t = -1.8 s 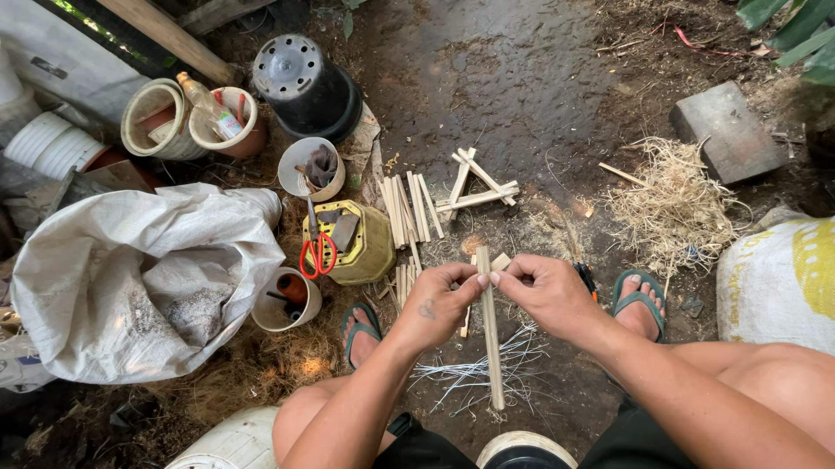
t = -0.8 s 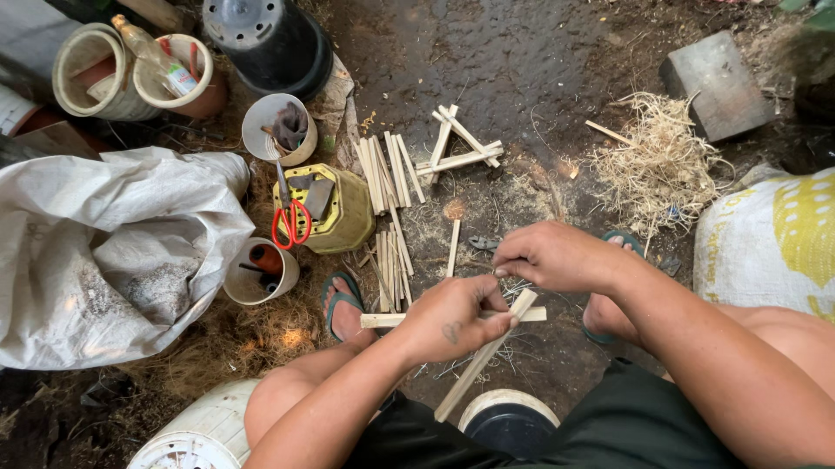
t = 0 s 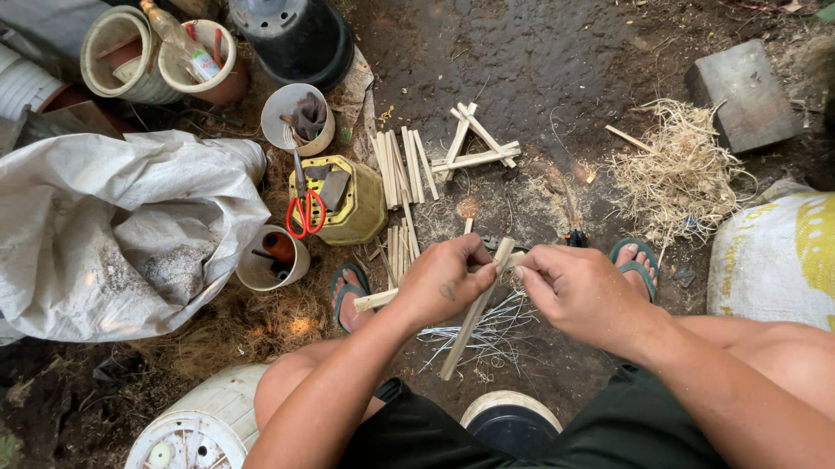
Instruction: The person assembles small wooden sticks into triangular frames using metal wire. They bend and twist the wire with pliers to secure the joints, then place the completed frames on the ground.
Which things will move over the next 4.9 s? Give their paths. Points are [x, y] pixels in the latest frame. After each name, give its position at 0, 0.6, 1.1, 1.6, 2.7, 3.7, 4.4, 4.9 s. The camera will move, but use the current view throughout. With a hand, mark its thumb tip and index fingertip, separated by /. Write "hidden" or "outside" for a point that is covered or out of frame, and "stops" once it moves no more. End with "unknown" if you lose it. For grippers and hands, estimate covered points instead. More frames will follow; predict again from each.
pair of crossed wooden sticks tied with wire: [479, 301] [472, 296] [488, 337] [478, 333] [484, 337] [471, 306] [481, 319] [490, 349]
left hand: [497, 272]/[483, 269] [487, 261]/[473, 264] [511, 315]/[499, 315] [507, 310]/[495, 308] [508, 314]/[496, 313] [495, 274]/[482, 275] [496, 281]/[485, 288] [513, 334]/[499, 332]
right hand: [521, 275]/[523, 276] [523, 286]/[510, 278] [517, 314]/[506, 313] [537, 289]/[525, 277] [515, 313]/[507, 315] [518, 291]/[512, 280] [521, 301]/[509, 299] [525, 308]/[518, 308]

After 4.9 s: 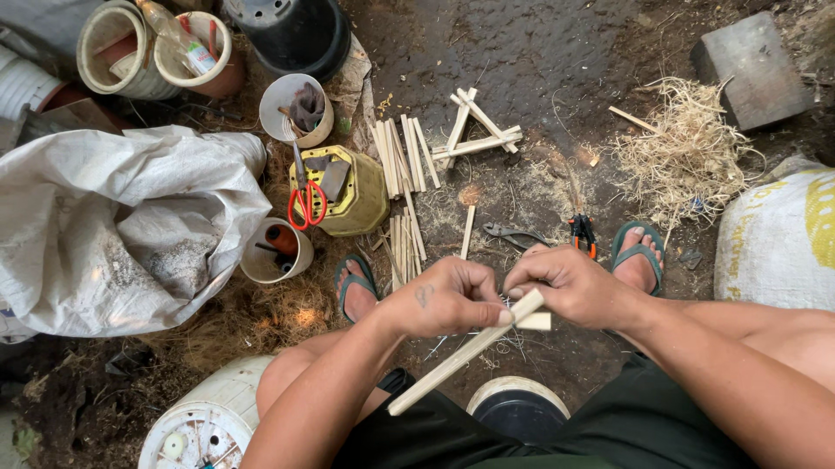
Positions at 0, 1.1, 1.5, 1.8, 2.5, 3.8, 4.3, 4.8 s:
pair of crossed wooden sticks tied with wire: [485, 336] [475, 262] [457, 262] [457, 260] [456, 259] [480, 265] [490, 231] [494, 231]
left hand: [508, 321]/[494, 319] [486, 258]/[479, 259] [483, 260]/[484, 247] [486, 258]/[483, 249] [489, 255]/[485, 248] [478, 234]/[471, 224] [485, 242]/[487, 223] [481, 246]/[489, 224]
right hand: [520, 294]/[513, 294] [518, 281]/[507, 259] [507, 244]/[508, 247] [506, 246]/[505, 244] [509, 240]/[510, 246] [504, 229]/[498, 232] [513, 234]/[507, 248] [510, 239]/[503, 240]

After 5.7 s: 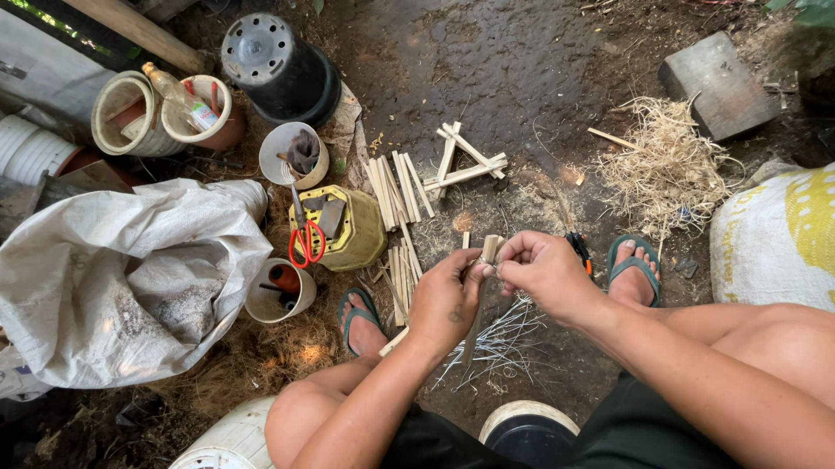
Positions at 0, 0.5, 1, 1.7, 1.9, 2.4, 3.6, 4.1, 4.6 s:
pair of crossed wooden sticks tied with wire: [479, 284] [477, 243] [494, 256] [483, 246] [476, 242] [471, 273] [429, 236] [427, 237] [425, 204]
gray metal pliers: hidden hidden hidden hidden hidden [513, 261] [520, 270] [518, 227] [534, 251]
left hand: [484, 266]/[480, 253] [476, 251]/[470, 235] [480, 275]/[490, 245] [481, 261]/[476, 262] [473, 255]/[467, 242] [464, 253]/[458, 240] [416, 224]/[418, 221] [411, 223]/[416, 224] [430, 226]/[420, 195]
right hand: [499, 265]/[498, 264] [515, 241]/[503, 242] [512, 264]/[505, 271] [507, 254]/[504, 249] [494, 253]/[497, 243] [531, 236]/[527, 233] [538, 284]/[536, 265] [520, 243]/[528, 248] [558, 283]/[504, 252]

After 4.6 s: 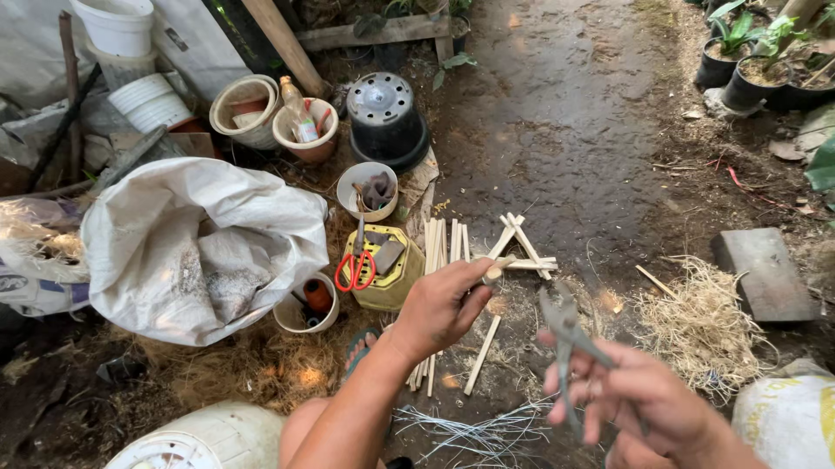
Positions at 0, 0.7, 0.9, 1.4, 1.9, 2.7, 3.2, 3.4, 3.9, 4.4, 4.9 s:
pair of crossed wooden sticks tied with wire: [493, 268] [505, 301] [507, 304] [509, 305] [507, 297] [514, 309] [517, 317] [518, 319] [499, 303] [485, 298] [490, 285]
gray metal pliers: [574, 345] [545, 366] [547, 365] [549, 366] [543, 356] [546, 371] [553, 377] [550, 383] [533, 349] [523, 325] [539, 378]
left hand: [491, 290]/[492, 260] [499, 320]/[507, 293] [498, 322]/[508, 296] [503, 324]/[510, 298] [500, 314]/[505, 283] [501, 325]/[508, 303] [505, 328]/[513, 306] [506, 330]/[515, 307] [495, 316]/[492, 302] [478, 311]/[471, 311] [488, 302]/[488, 280]
right hand: [592, 384]/[543, 336] [578, 419]/[537, 397] [575, 412]/[550, 403] [571, 412]/[525, 378] [561, 405]/[531, 384] [569, 423]/[540, 402] [581, 443]/[544, 414] [571, 432]/[544, 413] [562, 387]/[546, 351] [562, 339]/[546, 316] [563, 421]/[519, 370]

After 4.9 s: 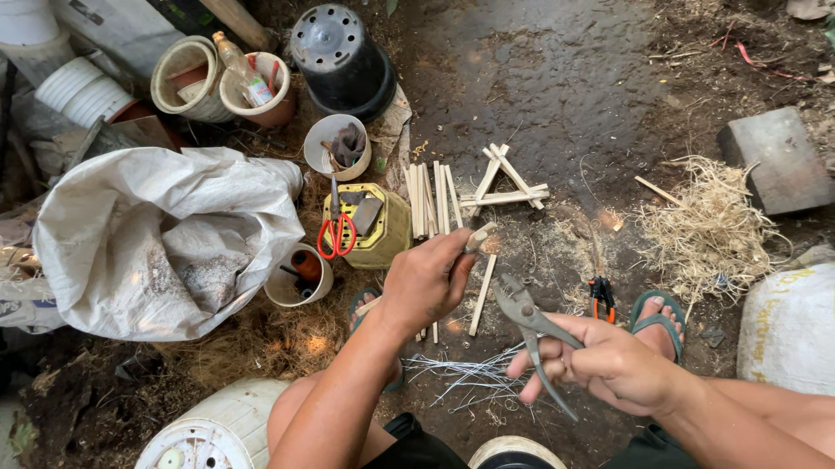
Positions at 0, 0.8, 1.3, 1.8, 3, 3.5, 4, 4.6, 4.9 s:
pair of crossed wooden sticks tied with wire: [474, 240] [489, 255] [498, 260] [482, 256] [488, 255] [489, 273] [491, 250] [493, 243] [498, 242]
gray metal pliers: [535, 326] [534, 309] [536, 293] [561, 301] [562, 280] [563, 263] [552, 267] [583, 253] [568, 265]
left hand: [473, 257]/[470, 234] [485, 274]/[486, 248] [493, 276]/[496, 250] [487, 256]/[486, 245] [478, 239]/[483, 224] [484, 251]/[495, 243] [483, 228]/[491, 222] [494, 240]/[496, 224] [480, 223]/[495, 224]
right hand: [562, 364]/[514, 321] [566, 354]/[528, 329] [592, 338]/[551, 281] [589, 339]/[548, 288] [550, 314]/[549, 304] [559, 298]/[553, 295] [536, 307]/[542, 292] [562, 292]/[567, 276] [552, 296]/[554, 283]

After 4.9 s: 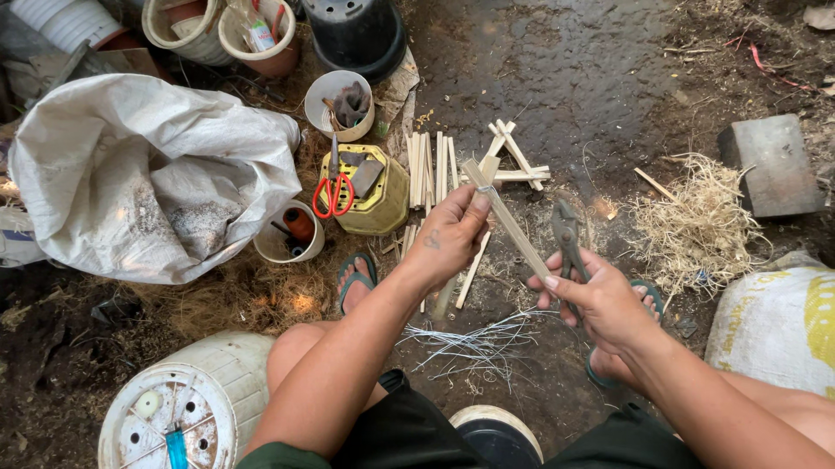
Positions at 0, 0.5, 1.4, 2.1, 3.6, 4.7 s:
pair of crossed wooden sticks tied with wire: [502, 218] [501, 221] [502, 228] [486, 204] [514, 241] [507, 225]
gray metal pliers: [569, 248] [570, 249] [573, 248] [568, 278] [558, 305] [549, 287]
left hand: [488, 195]/[502, 199] [500, 209]/[498, 218] [512, 225]/[499, 240] [510, 223]/[498, 228] [510, 248]/[496, 246] [512, 241]/[496, 233]
right hand: [550, 276]/[552, 265] [549, 283]/[553, 271] [552, 280]/[557, 267] [568, 312]/[541, 278] [589, 358]/[519, 318] [570, 334]/[516, 299]

